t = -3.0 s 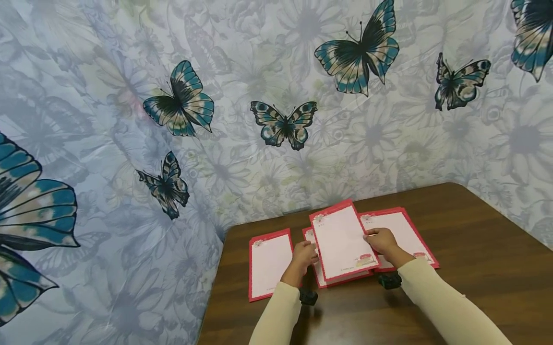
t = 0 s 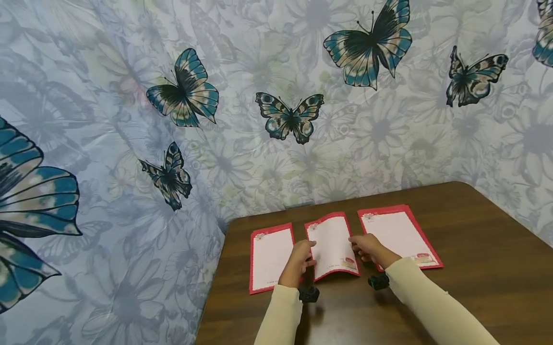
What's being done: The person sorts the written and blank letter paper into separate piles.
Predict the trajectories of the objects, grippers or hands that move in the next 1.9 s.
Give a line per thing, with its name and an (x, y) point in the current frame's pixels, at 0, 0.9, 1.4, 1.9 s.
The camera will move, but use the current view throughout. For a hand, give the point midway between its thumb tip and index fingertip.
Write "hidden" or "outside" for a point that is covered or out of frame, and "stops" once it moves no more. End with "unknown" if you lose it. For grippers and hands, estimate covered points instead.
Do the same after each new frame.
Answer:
red-bordered letter paper sheet: (332, 245) (328, 240) (297, 245) (281, 256)
left hand: (314, 243) (305, 243) (272, 245) (256, 254)
right hand: (352, 245) (344, 228) (319, 245) (303, 253)

